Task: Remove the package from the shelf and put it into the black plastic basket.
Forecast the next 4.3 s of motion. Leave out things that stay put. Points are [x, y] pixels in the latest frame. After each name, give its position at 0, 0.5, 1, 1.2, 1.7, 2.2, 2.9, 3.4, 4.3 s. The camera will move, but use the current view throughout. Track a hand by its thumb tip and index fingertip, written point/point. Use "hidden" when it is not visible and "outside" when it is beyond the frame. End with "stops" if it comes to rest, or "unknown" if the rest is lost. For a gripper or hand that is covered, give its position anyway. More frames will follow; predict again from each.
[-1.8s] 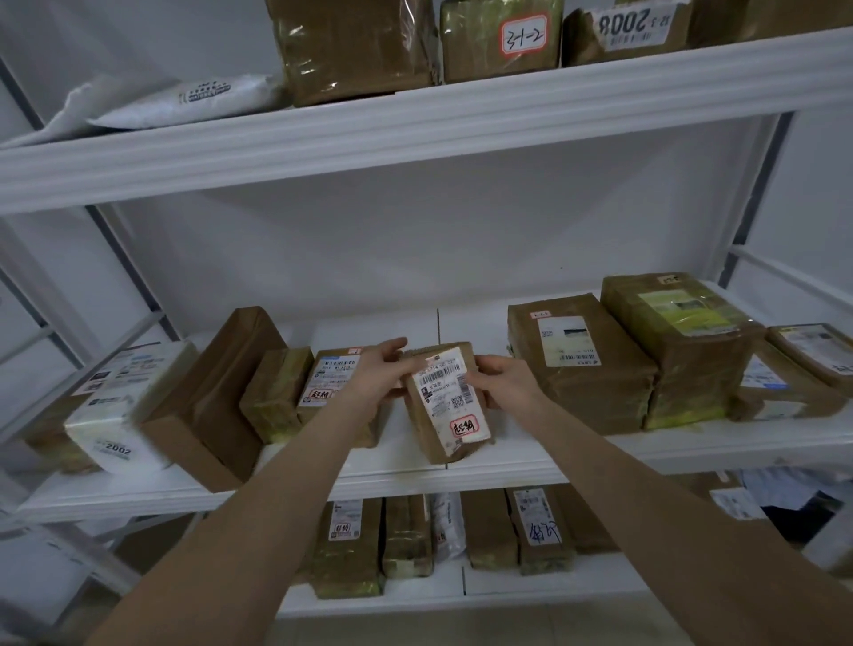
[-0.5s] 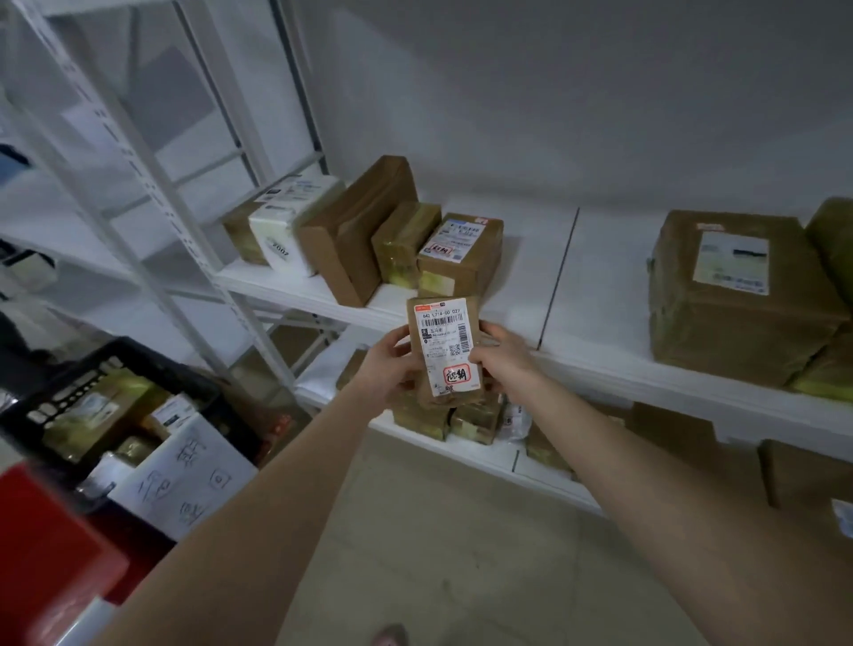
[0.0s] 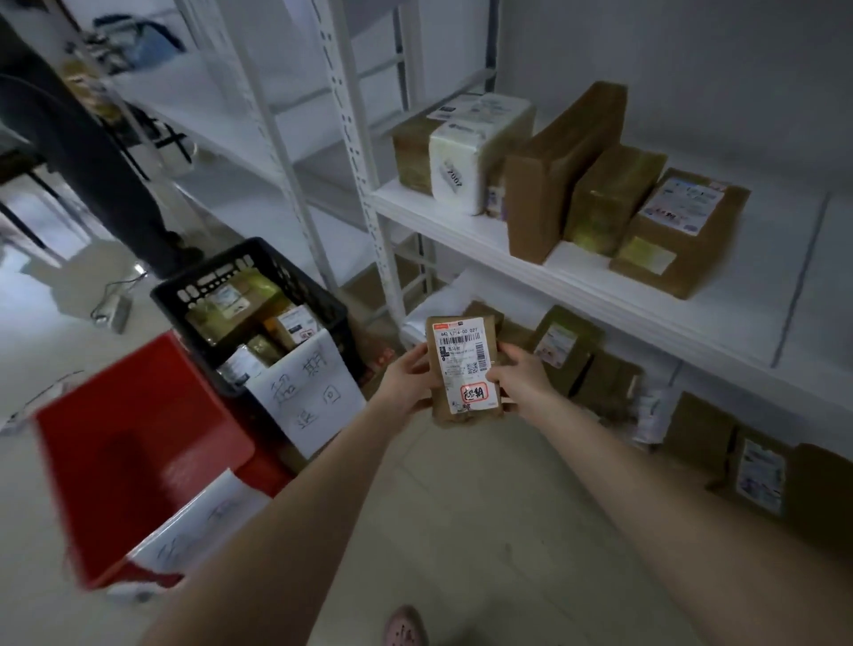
small brown box with red-cornered white label: [464, 368] [286, 372] [262, 317] [266, 311] [254, 293] [282, 307] [248, 261] stops
left hand: [450, 383]/[437, 345] [252, 383]/[248, 357] [239, 316]/[233, 311] [246, 311]/[237, 307] [231, 295]/[224, 290] [263, 306]/[255, 302] [244, 270]/[241, 266] [273, 276]/[270, 249] [519, 333]/[553, 283]
right hand: [489, 376]/[492, 342] [299, 370]/[306, 344] [272, 305]/[270, 296] [275, 299]/[274, 294] [260, 279]/[264, 273] [288, 291]/[290, 284] [259, 273]/[261, 253] [286, 267]/[298, 243] [560, 348]/[613, 311]

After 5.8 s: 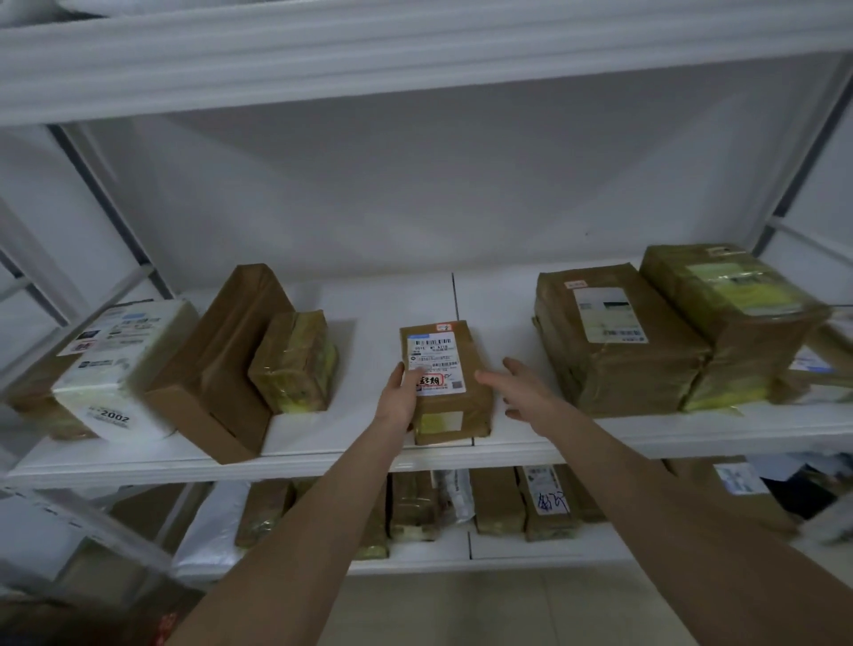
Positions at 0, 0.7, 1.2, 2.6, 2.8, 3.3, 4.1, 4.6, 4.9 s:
brown box with blue-cornered white label: [444, 378] [442, 411] [291, 579] outside outside outside outside outside outside
left hand: [422, 368]/[413, 366] [414, 447]/[399, 399] [278, 633]/[236, 578] outside outside outside outside outside outside
right hand: [474, 374]/[502, 362] [459, 443]/[466, 380] [318, 597]/[321, 510] outside outside outside outside outside outside

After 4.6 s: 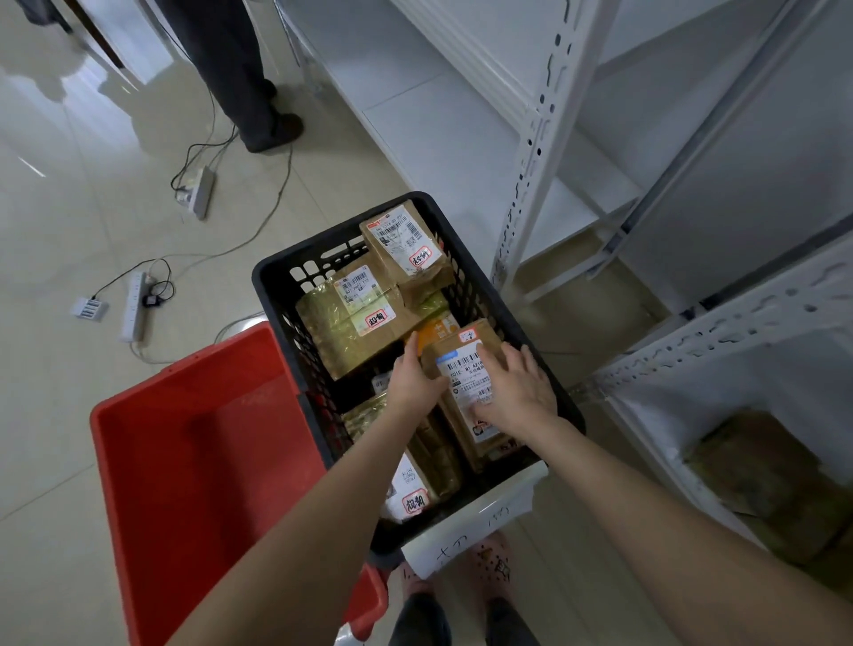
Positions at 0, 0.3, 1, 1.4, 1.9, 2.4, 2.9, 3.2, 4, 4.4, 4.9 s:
small brown box with red-cornered white label: [405, 246] [405, 246] [405, 246] [405, 246] [404, 248] [409, 262] [413, 265] [413, 265] hidden hidden hidden
brown box with blue-cornered white label: [476, 386] [469, 378] [471, 398] [491, 406] stops
left hand: [449, 377]/[411, 331] [446, 372]/[415, 343] [450, 394]/[437, 378] [421, 360]/[407, 345] [398, 283]/[391, 266] [403, 295]/[399, 279] [461, 348]/[447, 279] [548, 433]/[584, 344] unknown
right hand: [465, 407]/[482, 338] [451, 425]/[474, 346] [472, 395]/[483, 346] [449, 330]/[459, 289] [418, 283]/[434, 242] [433, 301]/[454, 251] [485, 338]/[517, 277] [596, 446]/[668, 378] unknown

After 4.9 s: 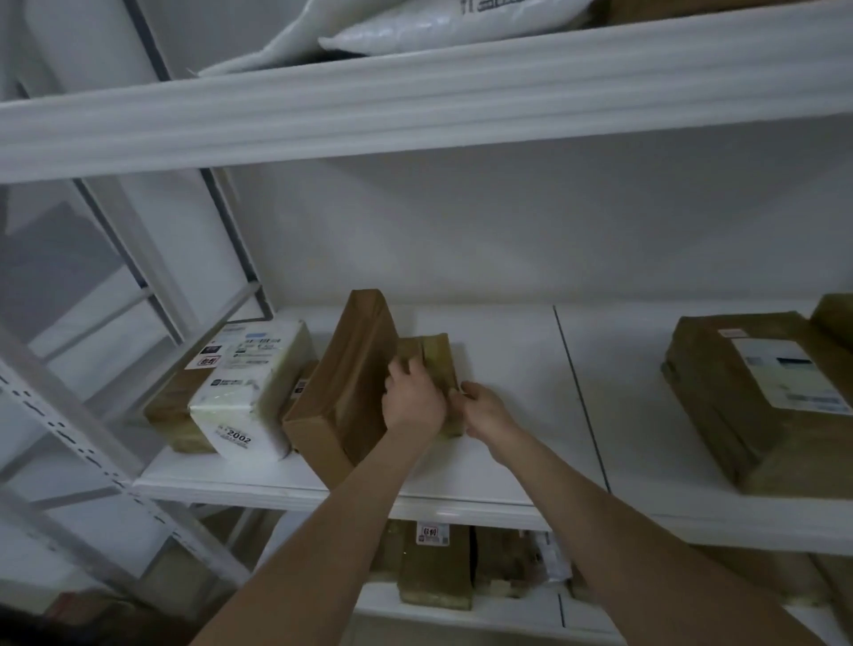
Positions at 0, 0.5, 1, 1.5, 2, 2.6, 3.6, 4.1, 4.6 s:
small yellow-taped box: [432, 378] [521, 384] [616, 369] [619, 379] [609, 374] [586, 382] [569, 402] [445, 505] outside
left hand: [435, 385]/[414, 366] [501, 400]/[492, 382] [588, 363]/[581, 356] [602, 377]/[592, 378] [605, 399]/[579, 364] [581, 398]/[563, 399] [561, 445]/[541, 384] [441, 580]/[411, 503] outside
right hand: [451, 389]/[460, 389] [546, 402]/[543, 378] [645, 373]/[632, 365] [658, 383]/[649, 380] [649, 393]/[648, 370] [621, 397]/[650, 389] [603, 434]/[604, 395] [466, 533]/[473, 474] outside

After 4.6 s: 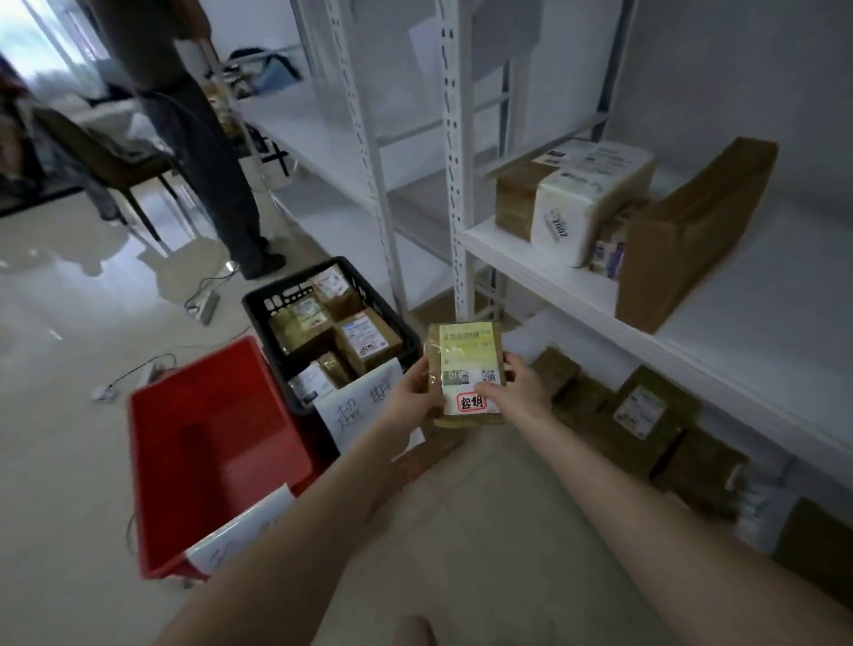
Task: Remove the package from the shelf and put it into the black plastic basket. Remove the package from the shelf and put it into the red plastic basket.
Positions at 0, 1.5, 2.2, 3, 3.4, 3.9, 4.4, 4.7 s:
small yellow-taped box: [467, 372] [288, 305] stops
long flat brown cardboard box: [693, 229] [693, 229] [693, 229] [693, 229] [691, 234] [794, 284] outside outside
left hand: [446, 402]/[439, 356] [285, 309]/[281, 308] [342, 306]/[345, 275] [599, 337]/[599, 302] [675, 206]/[649, 185] [795, 302]/[799, 310] [843, 313]/[794, 270] outside/[832, 305]
right hand: [473, 383]/[491, 356] [302, 310]/[295, 295] [360, 302]/[374, 275] [644, 378]/[697, 349] [727, 277]/[786, 280] [818, 311]/[836, 319] outside outside

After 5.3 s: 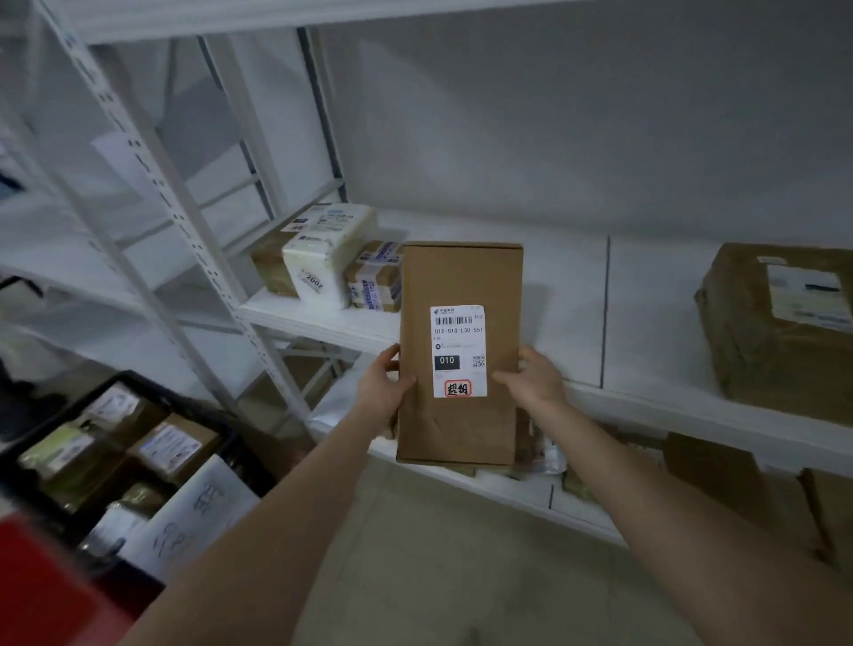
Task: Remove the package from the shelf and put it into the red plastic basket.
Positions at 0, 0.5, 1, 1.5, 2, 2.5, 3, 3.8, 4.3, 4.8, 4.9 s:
long flat brown cardboard box: [460, 352] [254, 475] outside outside [39, 637] [16, 622] [23, 600] [23, 600] hidden hidden hidden
small box with blue-and-white printed tape: [377, 274] [377, 274] [377, 274] [377, 274] [377, 274] [377, 274] [377, 274] [377, 274] [377, 274] [411, 262] [427, 268]
left hand: [413, 376]/[396, 345] [203, 526]/[187, 494] outside outside outside outside outside [313, 417]/[315, 360] [363, 296]/[368, 273] [401, 257]/[391, 240] [415, 257]/[396, 240]
right hand: [494, 373]/[498, 356] [295, 470]/[299, 451] outside/[18, 543] outside outside/[51, 633] outside/[34, 616] outside/[18, 530] [336, 415]/[357, 376] [381, 313]/[399, 275] [420, 277]/[419, 260] [427, 272]/[434, 269]

